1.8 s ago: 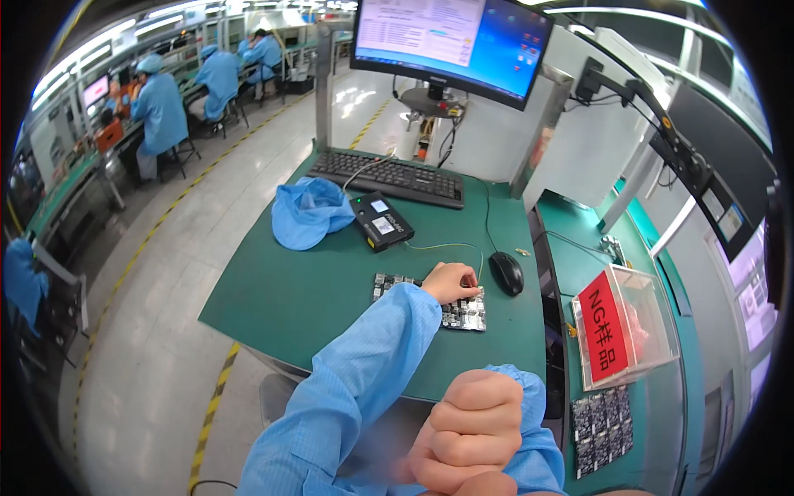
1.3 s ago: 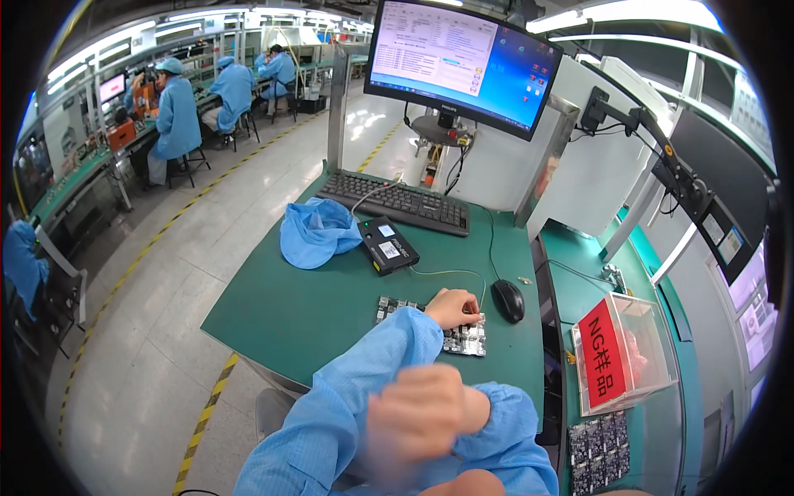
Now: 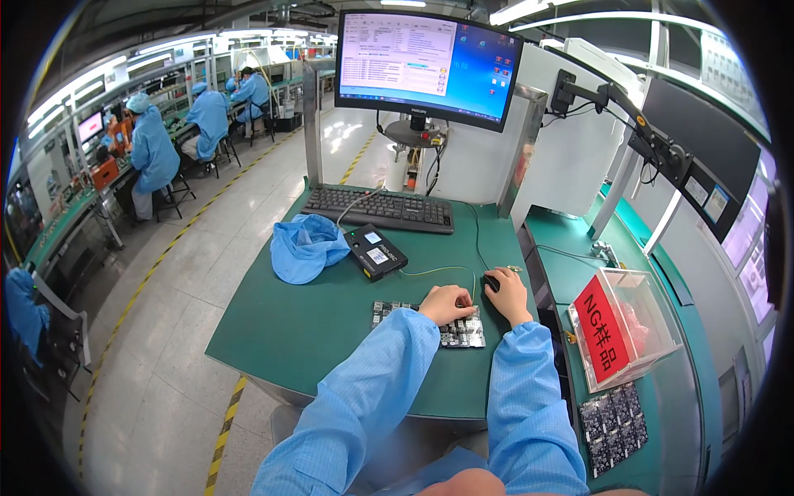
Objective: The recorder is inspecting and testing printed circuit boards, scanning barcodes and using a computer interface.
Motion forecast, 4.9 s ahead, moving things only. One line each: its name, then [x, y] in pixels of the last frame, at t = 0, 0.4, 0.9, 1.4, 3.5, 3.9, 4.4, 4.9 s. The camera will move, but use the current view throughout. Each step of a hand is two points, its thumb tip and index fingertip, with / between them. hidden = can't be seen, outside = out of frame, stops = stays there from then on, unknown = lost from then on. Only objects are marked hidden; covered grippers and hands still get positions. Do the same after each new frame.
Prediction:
right hand: [489, 286]/[489, 275] [490, 285]/[489, 275] [490, 286]/[490, 276] [489, 285]/[489, 274] [490, 286]/[491, 274] [488, 284]/[490, 272] [602, 357]/[614, 345] [625, 463]/[639, 455]

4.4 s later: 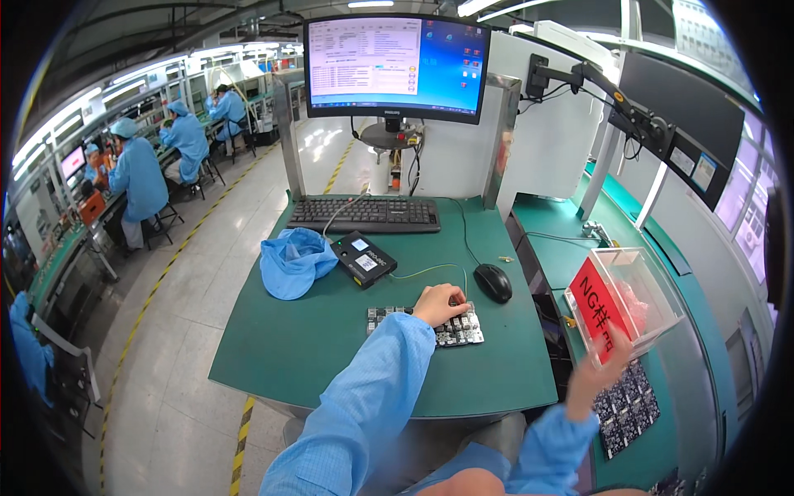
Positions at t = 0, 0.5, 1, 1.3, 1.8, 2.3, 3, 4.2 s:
black circuit board panel: [629, 423] [629, 423] [623, 404] [619, 399] [624, 412] [648, 420] [512, 379] [426, 368]
yellow-green test probe cable: [442, 265] [440, 266] [443, 262] [439, 263] [442, 264] [444, 264] [434, 259] [414, 300]
left hand: [468, 307]/[459, 307] [467, 307]/[458, 304] [470, 303]/[461, 301] [466, 304]/[460, 303] [467, 305]/[459, 302] [467, 304]/[458, 300] [461, 291]/[452, 288] [426, 374]/[420, 368]
right hand: [601, 338]/[612, 325] [640, 438]/[653, 429] [632, 387]/[653, 391] [630, 386]/[657, 391] [644, 411]/[660, 413] [675, 412]/[673, 411] [469, 405]/[453, 396] [427, 329]/[430, 293]

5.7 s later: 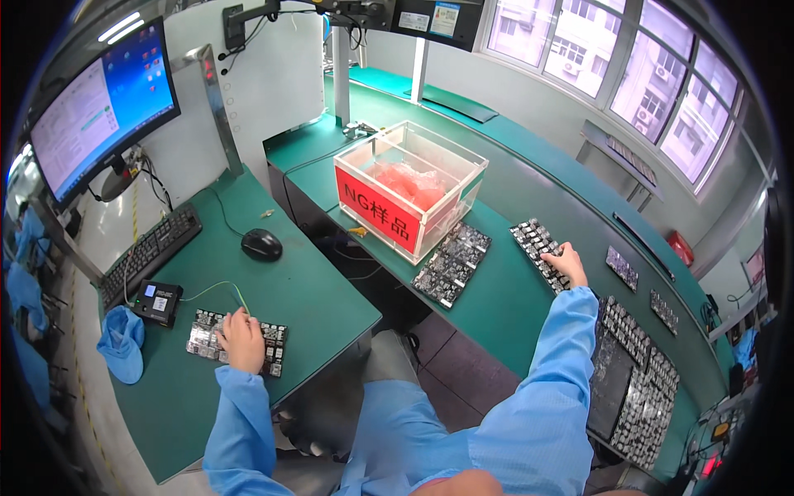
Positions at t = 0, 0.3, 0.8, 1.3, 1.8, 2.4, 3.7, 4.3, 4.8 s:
black circuit board panel: [546, 255] [545, 214] [537, 212] [534, 210] [528, 209] [515, 200] [488, 203] stops
black circuit board panel: [237, 342] [227, 343] [220, 353] [200, 358] [223, 325] [210, 331] [235, 326] [227, 326] [228, 325]
yellow-green test probe cable: [221, 283] [218, 284] [215, 296] [213, 296] [212, 299] [207, 297] [215, 290] [183, 296] [181, 304]
left hand: [250, 321]/[246, 316] [260, 318]/[254, 319] [254, 347]/[249, 346] [230, 359]/[224, 358] [244, 350]/[240, 347] [222, 338]/[211, 330] [214, 333]/[215, 336] [195, 342]/[196, 337] [193, 341]/[188, 344]
right hand: [542, 256]/[562, 249] [548, 218]/[562, 207] [541, 218]/[543, 213] [526, 216]/[533, 210] [536, 228]/[528, 205] [492, 200]/[511, 194] [483, 175]/[493, 155] [231, 352]/[208, 319] [226, 345]/[207, 318]

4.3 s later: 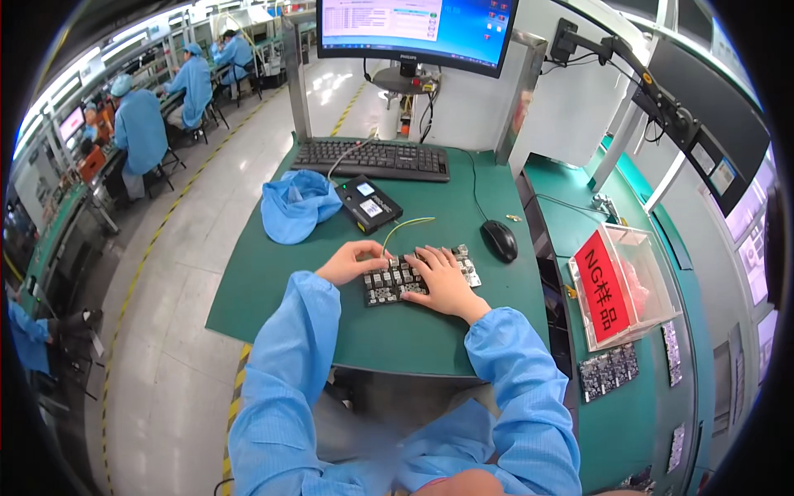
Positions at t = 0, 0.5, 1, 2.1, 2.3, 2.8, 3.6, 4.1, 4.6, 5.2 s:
yellow-green test probe cable: [407, 222] [390, 224] [399, 230] stops
left hand: [384, 265]/[386, 261] [374, 260]/[365, 257] [378, 264]/[366, 261] [377, 261]/[368, 260] [377, 264]/[370, 261] [378, 264]/[371, 259] [379, 263]/[377, 245] stops
right hand: [406, 298]/[410, 257] [407, 289]/[409, 256] [407, 290]/[410, 257] [408, 290]/[410, 258] [407, 289]/[409, 257] [410, 283]/[412, 252] [490, 241]/[499, 219] [521, 237]/[532, 225] [503, 244]/[514, 227] [484, 232]/[486, 225]

